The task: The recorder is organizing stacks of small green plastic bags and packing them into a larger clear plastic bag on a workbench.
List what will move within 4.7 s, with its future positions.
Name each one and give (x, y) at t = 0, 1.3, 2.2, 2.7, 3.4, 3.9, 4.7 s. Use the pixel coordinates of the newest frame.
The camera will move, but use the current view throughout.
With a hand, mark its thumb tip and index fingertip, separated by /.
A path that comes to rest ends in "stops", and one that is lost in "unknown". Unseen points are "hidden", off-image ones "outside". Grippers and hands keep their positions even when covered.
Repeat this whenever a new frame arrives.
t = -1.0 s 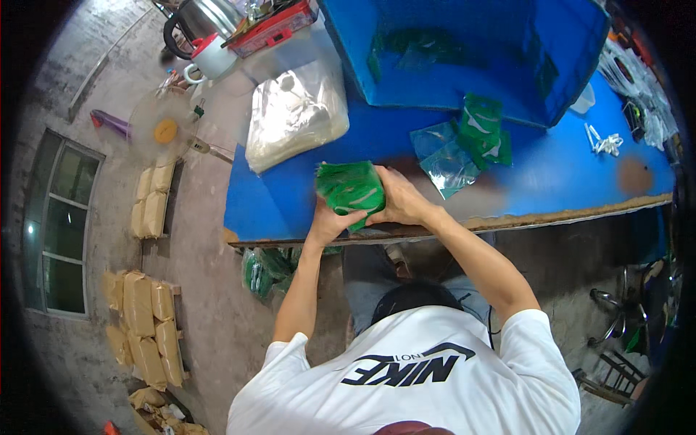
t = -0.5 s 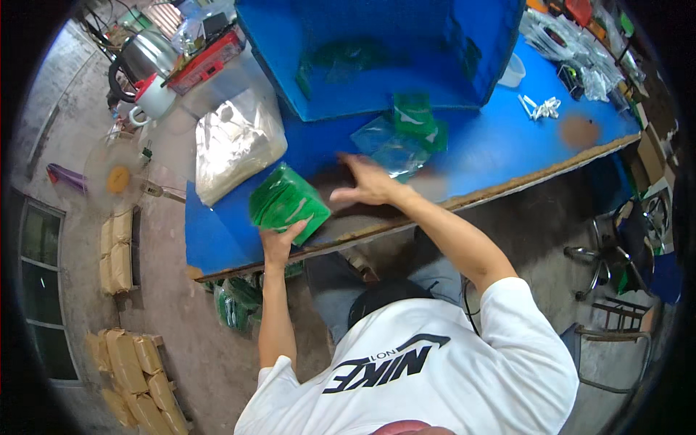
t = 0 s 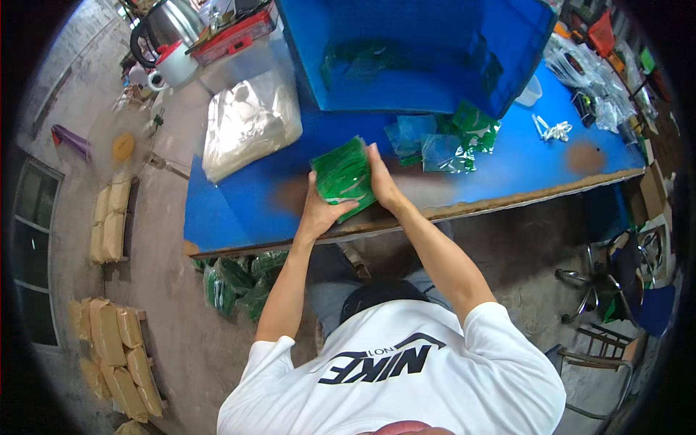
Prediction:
stack of small green bags: (344, 177) (364, 202) (393, 185) (385, 190) (383, 191) (380, 198) (378, 171)
large clear plastic bag: hidden hidden (253, 120) (250, 123) (304, 184) (315, 178) (374, 167)
left hand: (354, 197)/(338, 171) (333, 166)/(329, 161) (255, 123)/(251, 131) (238, 117)/(233, 126) (303, 201)/(295, 191) (318, 177)/(315, 177) (366, 194)/(364, 192)
right hand: (369, 144)/(349, 143) (355, 187)/(359, 170) (414, 164)/(395, 163) (409, 169)/(390, 171) (406, 168)/(388, 170) (376, 179)/(375, 177) (374, 154)/(371, 156)

